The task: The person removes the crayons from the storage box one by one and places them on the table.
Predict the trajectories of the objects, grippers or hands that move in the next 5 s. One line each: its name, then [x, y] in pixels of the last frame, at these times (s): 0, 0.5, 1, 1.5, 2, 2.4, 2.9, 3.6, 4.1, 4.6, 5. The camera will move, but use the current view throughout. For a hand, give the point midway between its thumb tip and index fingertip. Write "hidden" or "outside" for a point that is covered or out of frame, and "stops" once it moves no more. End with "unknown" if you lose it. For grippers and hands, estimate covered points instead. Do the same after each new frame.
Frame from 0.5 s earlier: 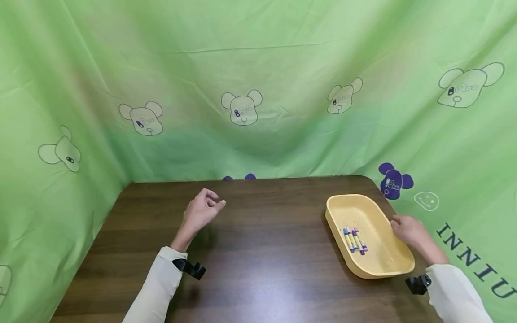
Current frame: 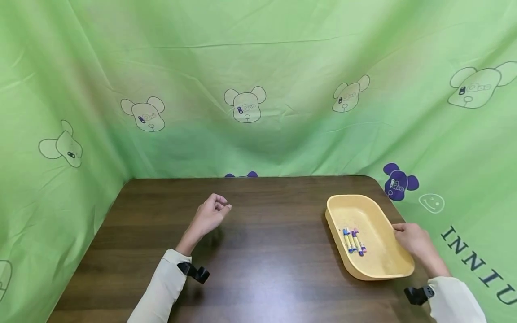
yellow plastic storage box: [358, 237] [344, 236] [332, 235] [311, 235] [288, 235] [275, 236] [270, 236] stops
left hand: [242, 204] [242, 209] [239, 214] [238, 217] [235, 220] [231, 221] [244, 219] [285, 227] [285, 235] [282, 240] [284, 239]

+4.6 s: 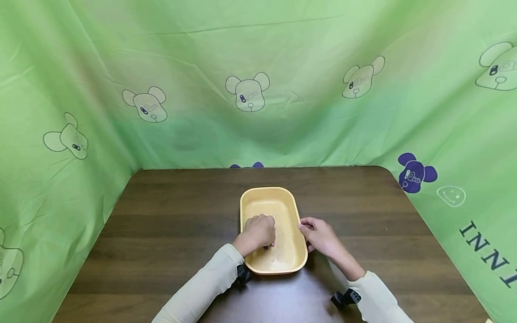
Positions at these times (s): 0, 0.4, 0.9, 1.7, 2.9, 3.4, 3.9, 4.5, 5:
light purple crayon: hidden hidden hidden hidden [275, 233] [260, 223] [242, 221] [215, 222] [196, 224]
left hand: [286, 234] [288, 233] [290, 231] [291, 233] [288, 235] [276, 225] [258, 219] [231, 222] [214, 224]

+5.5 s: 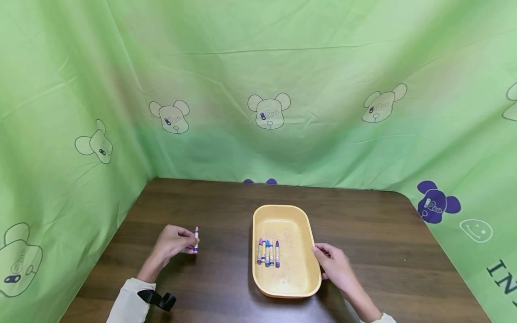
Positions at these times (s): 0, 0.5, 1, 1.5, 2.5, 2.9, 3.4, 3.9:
light purple crayon: [196, 240] [190, 243] [191, 250] stops
left hand: [212, 241] [205, 246] [205, 251] [205, 253] [203, 252] [205, 238] [223, 230] [243, 231]

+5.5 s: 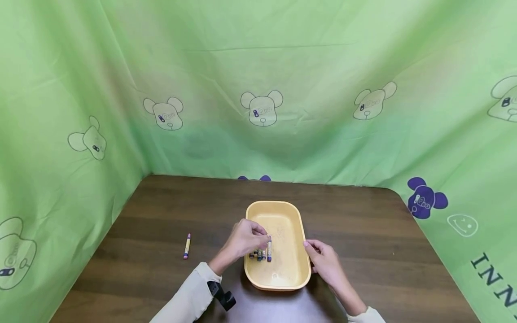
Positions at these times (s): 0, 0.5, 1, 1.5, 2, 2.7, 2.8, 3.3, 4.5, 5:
dark purple crayon: [269, 249] [269, 249] [269, 249] [269, 249] hidden hidden hidden [276, 245] [248, 234] [232, 227]
left hand: [283, 239] [284, 246] [280, 246] [284, 244] [287, 248] [290, 245] [290, 245] [291, 242] [266, 227] [250, 222]

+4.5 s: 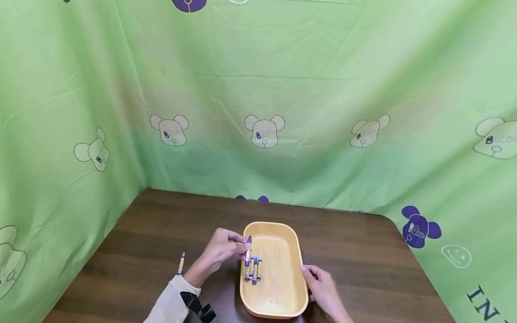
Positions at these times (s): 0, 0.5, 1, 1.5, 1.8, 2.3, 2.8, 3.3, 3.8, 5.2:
dark purple crayon: [248, 250] [233, 245] [217, 242] [204, 247] [197, 251] [185, 254] [171, 257] stops
left hand: [263, 245] [248, 240] [231, 237] [219, 242] [212, 246] [200, 250] [187, 252] [184, 256] [184, 255] [194, 240]

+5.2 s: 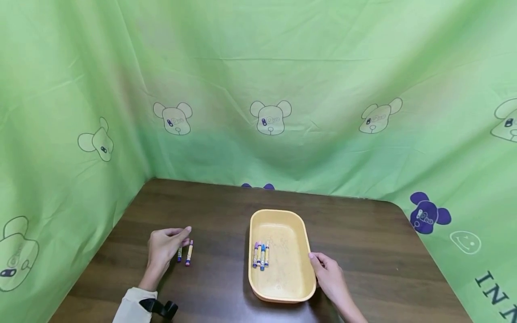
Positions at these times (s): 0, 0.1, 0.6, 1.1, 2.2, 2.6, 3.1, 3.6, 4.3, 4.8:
left hand: [202, 230] [209, 228] [241, 228] [264, 234] [287, 253] [281, 253] [285, 252] [288, 258] [285, 253] [288, 253]

